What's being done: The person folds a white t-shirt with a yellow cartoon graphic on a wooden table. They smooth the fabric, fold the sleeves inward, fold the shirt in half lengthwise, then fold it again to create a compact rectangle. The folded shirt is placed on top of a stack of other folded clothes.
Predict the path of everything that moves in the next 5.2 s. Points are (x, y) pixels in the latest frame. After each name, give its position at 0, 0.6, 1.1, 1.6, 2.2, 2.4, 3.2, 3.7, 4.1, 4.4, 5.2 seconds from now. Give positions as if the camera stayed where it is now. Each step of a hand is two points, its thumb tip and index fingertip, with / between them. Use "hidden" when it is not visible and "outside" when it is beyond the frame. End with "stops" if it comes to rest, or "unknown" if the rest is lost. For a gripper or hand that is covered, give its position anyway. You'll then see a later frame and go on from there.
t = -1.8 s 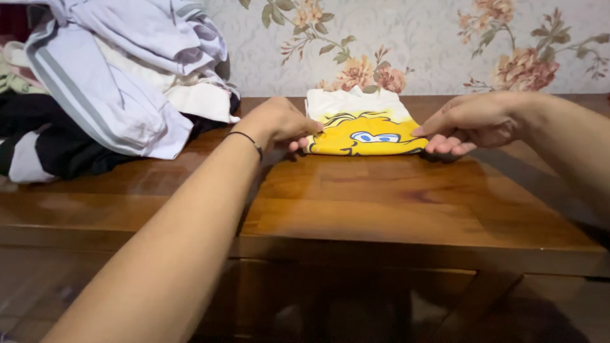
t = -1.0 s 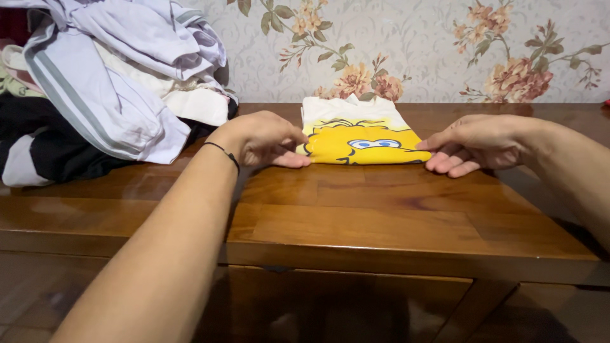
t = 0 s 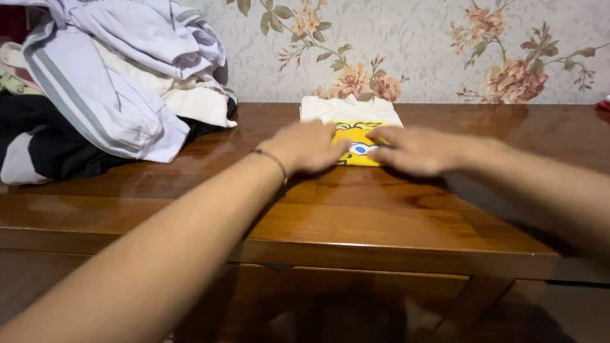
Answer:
white t-shirt with yellow cartoon graphic: (355, 131) (352, 130) (373, 139) (373, 139) (371, 139) (371, 140) (389, 138) (502, 143) (534, 140) (520, 137) (552, 117)
left hand: (345, 141)/(328, 137) (345, 126)/(327, 112) (334, 120)/(330, 107) (339, 120)/(334, 121) (344, 120)/(337, 113) (345, 119)/(339, 114) (359, 126)/(355, 122) (469, 130)/(453, 121) (497, 127)/(478, 118) (482, 128)/(467, 110) (522, 109)/(500, 99)
right hand: (376, 151)/(376, 136) (358, 126)/(355, 114) (366, 117)/(378, 83) (356, 118)/(358, 114) (350, 129)/(360, 114) (351, 128)/(361, 114) (371, 129)/(380, 112) (502, 144)/(512, 125) (541, 139)/(550, 123) (524, 136)/(532, 120) (549, 129)/(559, 109)

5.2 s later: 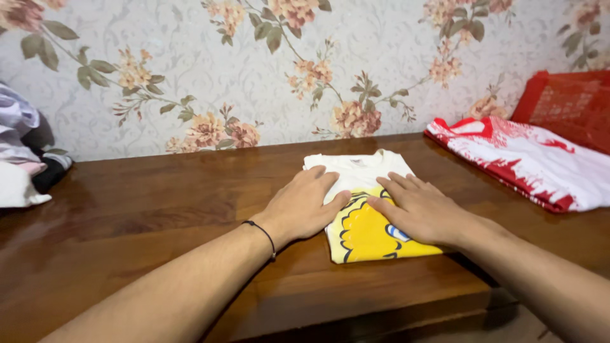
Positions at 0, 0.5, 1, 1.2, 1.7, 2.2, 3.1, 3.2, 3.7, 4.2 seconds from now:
white t-shirt with yellow cartoon graphic: (372, 197) (393, 207) (407, 208) (407, 205) (428, 204) (491, 194) (540, 152) (537, 153) (533, 160) (530, 155)
left hand: (345, 198)/(334, 182) (350, 193)/(323, 194) (364, 190)/(346, 185) (371, 181)/(356, 162) (388, 184)/(382, 171) (453, 163)/(446, 146) (510, 150)/(493, 135) (508, 152)/(492, 138) (491, 139)/(485, 142) (492, 145)/(476, 134)
right hand: (373, 205)/(382, 179) (402, 203)/(409, 177) (428, 188)/(431, 177) (427, 187)/(424, 175) (449, 184)/(440, 167) (519, 169)/(483, 147) (575, 145)/(577, 145) (573, 160)/(574, 154) (580, 166)/(590, 169) (599, 157)/(601, 158)

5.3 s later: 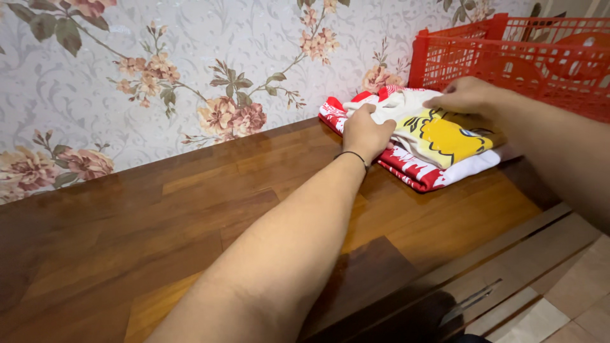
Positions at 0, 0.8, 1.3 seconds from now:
left hand: (391, 124)/(373, 109) (426, 140)/(395, 120) (426, 138)/(396, 117)
right hand: (426, 109)/(444, 105) (425, 134)/(434, 116) (423, 139)/(445, 118)

